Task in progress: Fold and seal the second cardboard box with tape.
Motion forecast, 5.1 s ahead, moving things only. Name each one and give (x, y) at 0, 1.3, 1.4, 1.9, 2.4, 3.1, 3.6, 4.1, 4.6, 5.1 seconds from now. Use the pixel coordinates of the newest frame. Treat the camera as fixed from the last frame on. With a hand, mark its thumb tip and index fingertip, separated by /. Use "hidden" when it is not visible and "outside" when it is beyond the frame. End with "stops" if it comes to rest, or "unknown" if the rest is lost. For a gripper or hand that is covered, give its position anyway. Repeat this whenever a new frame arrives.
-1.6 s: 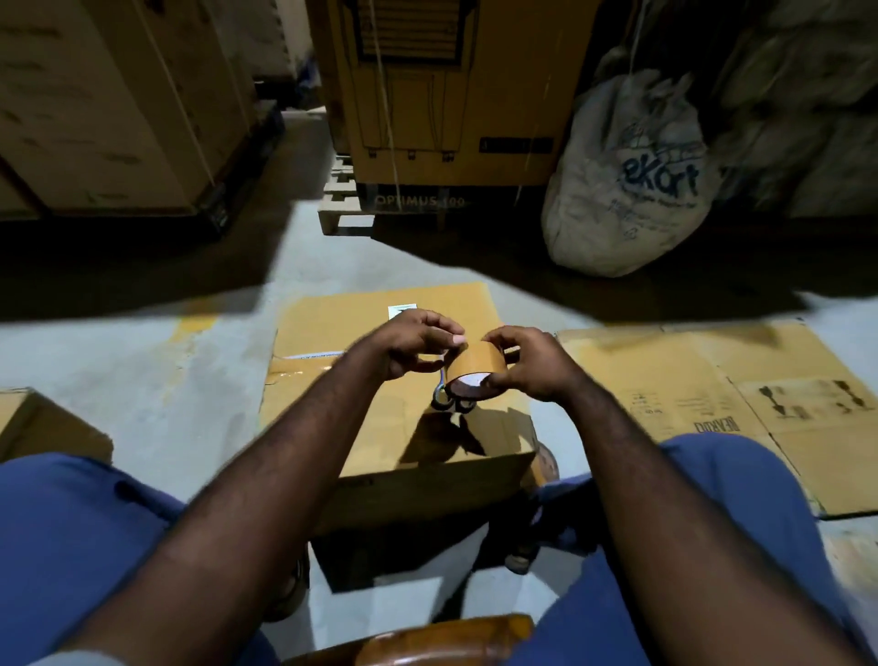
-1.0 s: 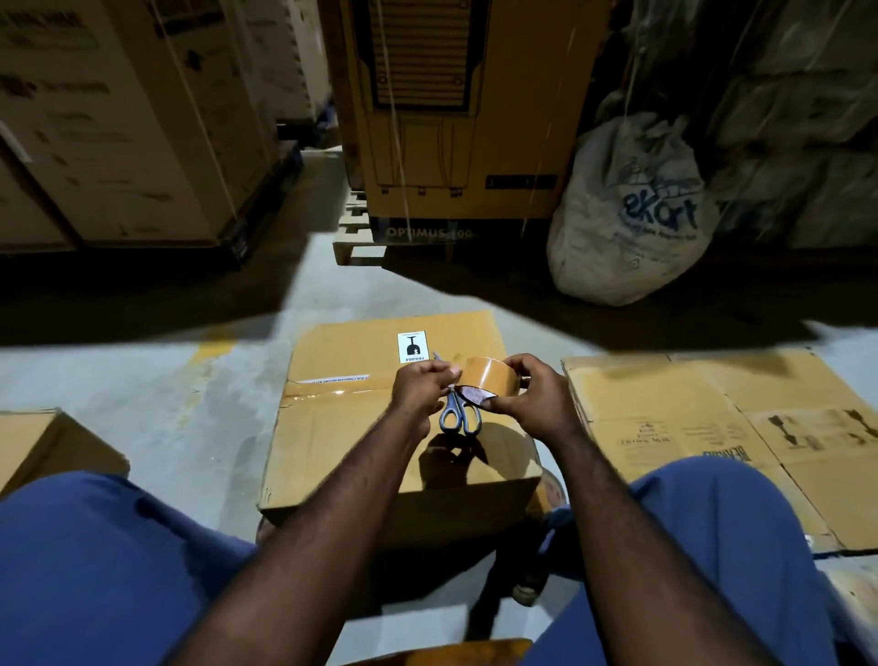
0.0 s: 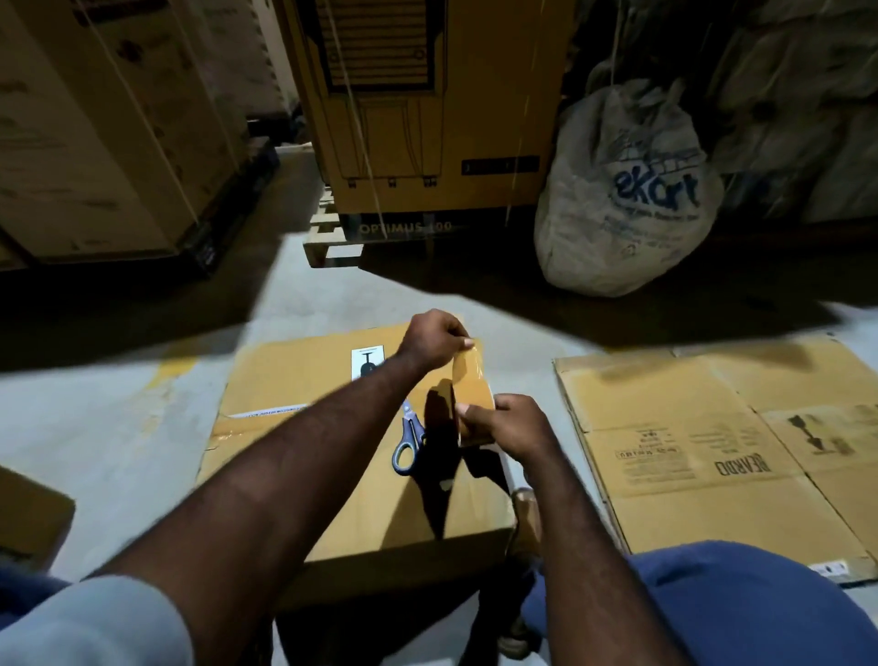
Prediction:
brown packing tape roll: (476, 422) (488, 390) (487, 388) (485, 386) (484, 386) (484, 383) (487, 384) (493, 382) (489, 399) (493, 401)
left hand: (470, 343)/(465, 341) (465, 309)/(461, 305) (464, 308)/(460, 304) (463, 310)/(456, 307) (463, 317)/(452, 318) (467, 305)/(459, 303) (464, 305)/(456, 321) (456, 369)/(450, 327) (463, 372)/(464, 342) (459, 377)/(469, 351)
right hand: (459, 408)/(474, 426) (479, 344)/(493, 372) (476, 342)/(492, 369) (470, 341)/(486, 370) (468, 341)/(484, 370) (468, 341)/(483, 368) (497, 339)/(497, 379) (503, 371)/(500, 385) (476, 356)/(492, 384) (505, 388)/(498, 394)

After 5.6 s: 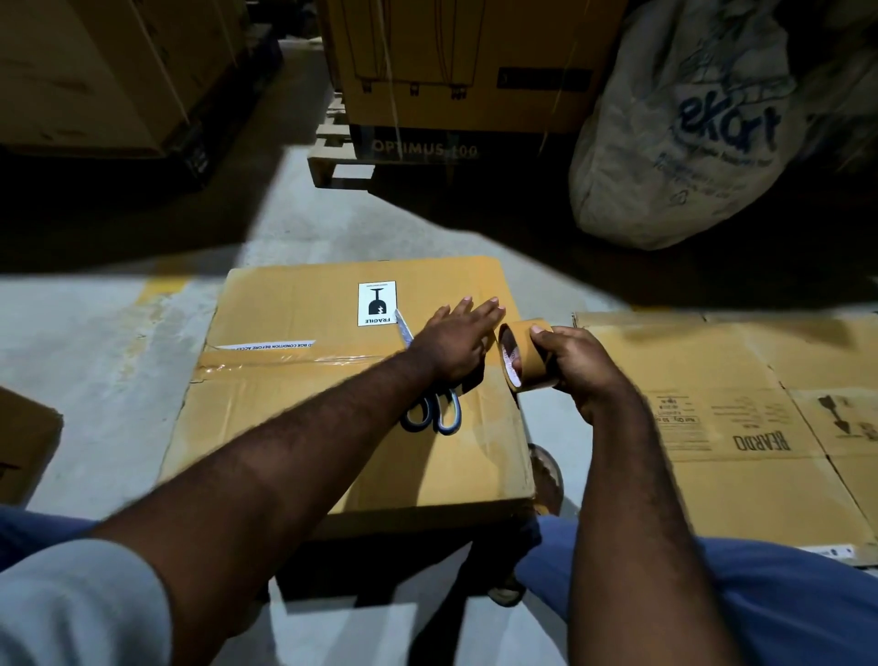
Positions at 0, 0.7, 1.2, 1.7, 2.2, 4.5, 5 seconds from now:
brown packing tape roll: (525, 354) (520, 355) (519, 353) (535, 421) (530, 408) (538, 547) (538, 547)
left hand: (484, 338)/(498, 304) (486, 330)/(494, 301) (500, 321)/(489, 292) (512, 333)/(488, 292) (506, 358)/(491, 321) (512, 394)/(494, 351) (502, 386)/(491, 344)
right hand: (535, 331)/(522, 350) (520, 323)/(512, 334) (525, 313)/(518, 346) (521, 367)/(533, 402) (537, 387)/(526, 410) (538, 409)/(548, 389) (514, 376)/(510, 395)

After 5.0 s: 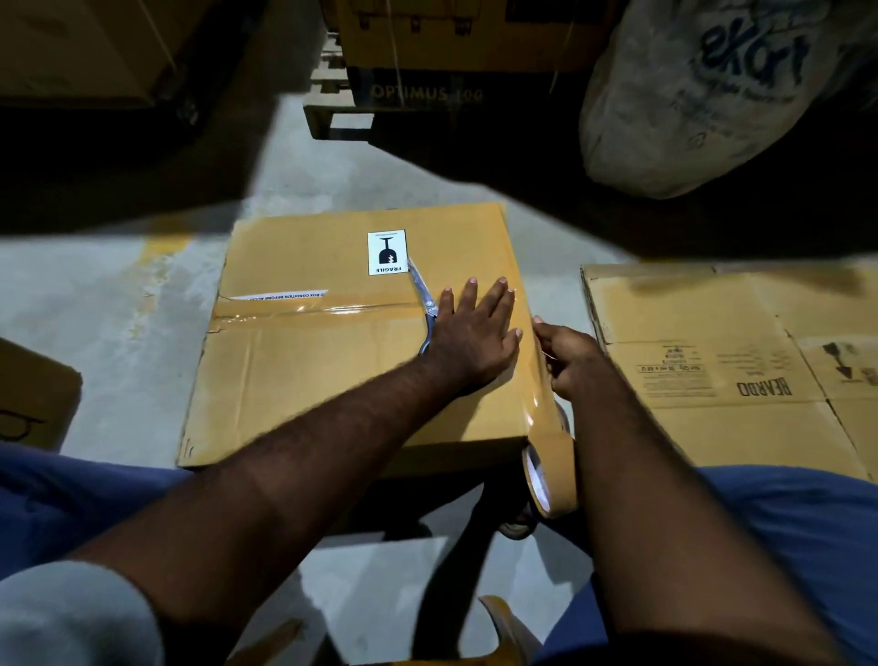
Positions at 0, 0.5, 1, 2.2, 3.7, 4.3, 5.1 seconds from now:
blue-handled scissors: (428, 308) (428, 308) (428, 308) (428, 308) (428, 308) (428, 308) (448, 356)
left hand: (516, 330)/(504, 291) (519, 334)/(512, 296) (504, 250)/(491, 208) (533, 424)/(519, 373) (519, 479)/(531, 414) (517, 481)/(533, 419) (476, 374)/(457, 370)
right hand: (527, 322)/(522, 341) (519, 338)/(522, 354) (496, 233)/(491, 217) (540, 383)/(537, 382) (578, 433)/(580, 437) (539, 397)/(531, 421) (531, 355)/(525, 362)

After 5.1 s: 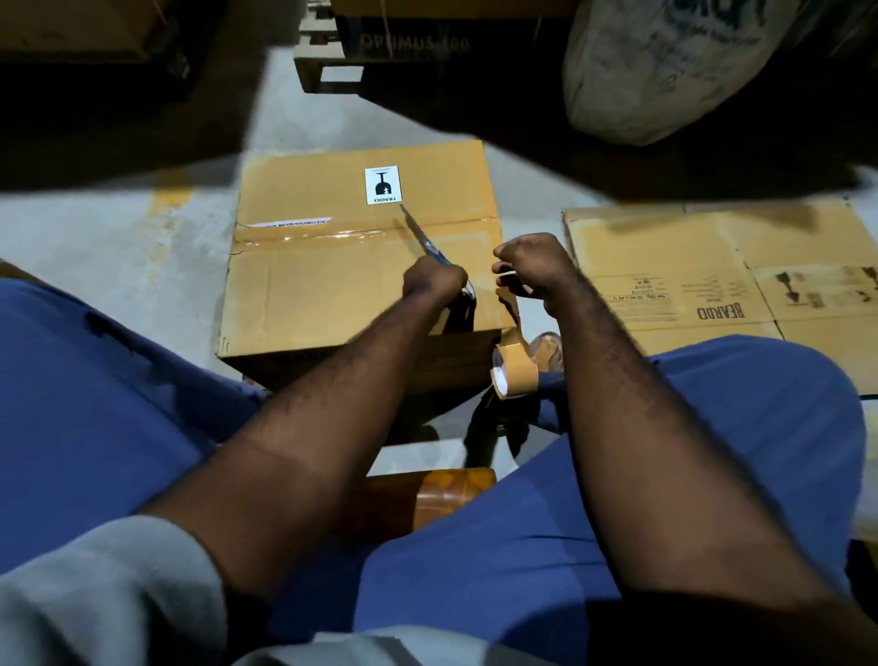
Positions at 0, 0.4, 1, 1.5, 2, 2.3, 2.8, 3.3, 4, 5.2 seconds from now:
blue-handled scissors: (436, 255) (484, 255) (524, 264) (550, 288) (600, 351) (625, 336) (602, 337) (575, 331) (574, 336) (570, 336)
left hand: (460, 278)/(445, 278) (499, 285)/(497, 282) (548, 312)/(517, 305) (543, 321)/(529, 316) (528, 360)/(504, 340) (526, 363)/(510, 345) (517, 362)/(513, 350) stops
right hand: (503, 255)/(499, 263) (510, 278)/(502, 271) (526, 303)/(514, 284) (553, 331)/(549, 318) (642, 364)/(616, 356) (648, 363)/(624, 343) (618, 360)/(589, 345) (606, 353)/(571, 345) (596, 356)/(569, 347) (588, 355)/(573, 351)

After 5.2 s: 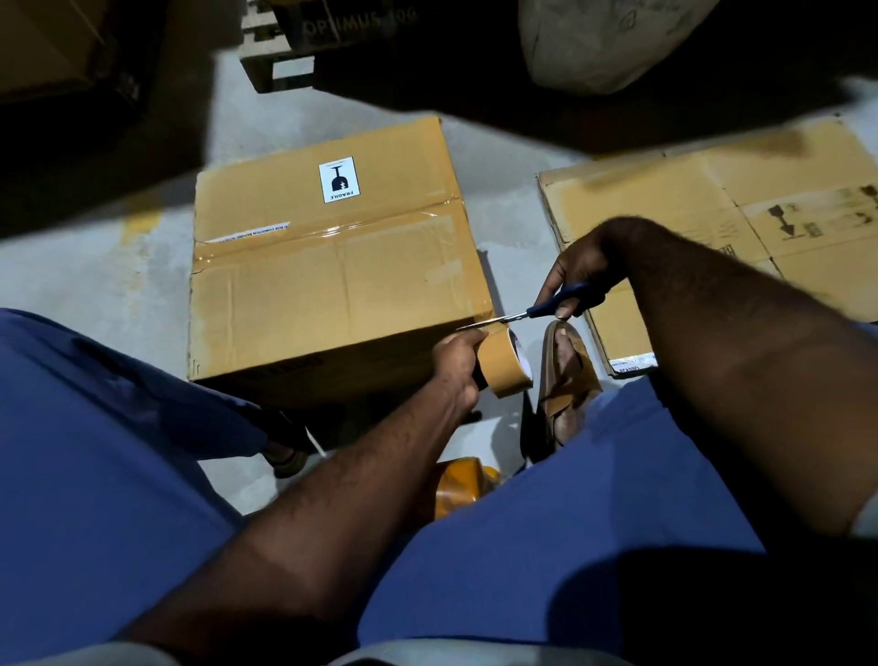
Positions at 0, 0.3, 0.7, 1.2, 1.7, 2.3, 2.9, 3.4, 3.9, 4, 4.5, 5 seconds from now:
brown packing tape roll: (503, 361) (496, 384) (467, 375) (398, 328) (385, 331) (377, 329) (255, 301) (170, 282) (148, 291) (141, 285) (132, 292) (131, 216)
blue-handled scissors: (540, 309) (541, 323) (484, 287) (419, 266) (393, 259) stops
left hand: (489, 337)/(488, 338) (494, 354)/(491, 356) (479, 340)/(482, 344) (400, 284)/(405, 288) (381, 289)/(384, 290) (374, 285)/(378, 285) (249, 259)/(252, 262) (161, 249)/(170, 246) (139, 255)/(152, 258) (131, 244)/(143, 245) (134, 253)/(127, 264) (121, 178)/(127, 179)
right hand: (559, 326)/(550, 323) (574, 337)/(543, 336) (523, 304)/(493, 293) (445, 290)/(445, 286) (491, 316)/(482, 312) (486, 337)/(483, 305) (274, 259)/(285, 257) (206, 240)/(214, 249) (165, 254)/(172, 257) (159, 243)/(165, 250) (157, 237)/(166, 248) (160, 158)/(172, 159)

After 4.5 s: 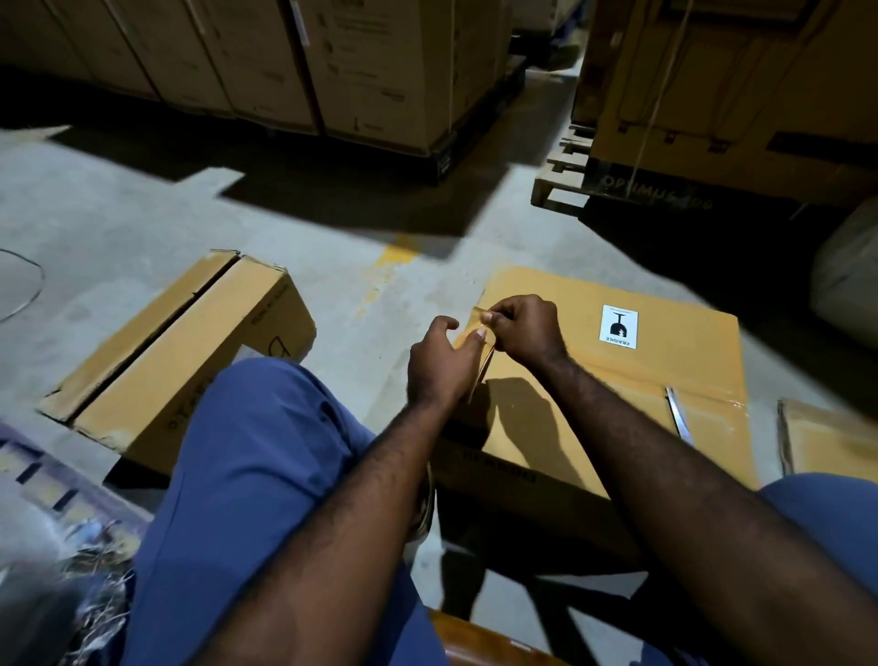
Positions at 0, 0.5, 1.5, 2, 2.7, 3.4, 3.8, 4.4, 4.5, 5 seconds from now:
brown packing tape roll: (475, 361) (481, 297) (482, 300) (479, 307) (478, 304) (468, 313) (459, 331) (459, 321) (459, 319) (461, 326)
left hand: (479, 326)/(459, 325) (479, 257)/(475, 256) (487, 270)/(476, 271) (483, 274)/(475, 281) (478, 271)/(479, 281) (480, 274)/(476, 277) (477, 294)/(454, 304) (463, 291)/(451, 320) (461, 292)/(453, 323) (466, 294)/(450, 315)
right hand: (486, 315)/(485, 324) (496, 247)/(499, 250) (508, 265)/(513, 269) (508, 251)/(508, 257) (488, 254)/(496, 277) (485, 269)/(498, 270) (484, 271)/(499, 265) (486, 280)/(480, 277) (492, 294)/(481, 283) (489, 305)/(482, 281)

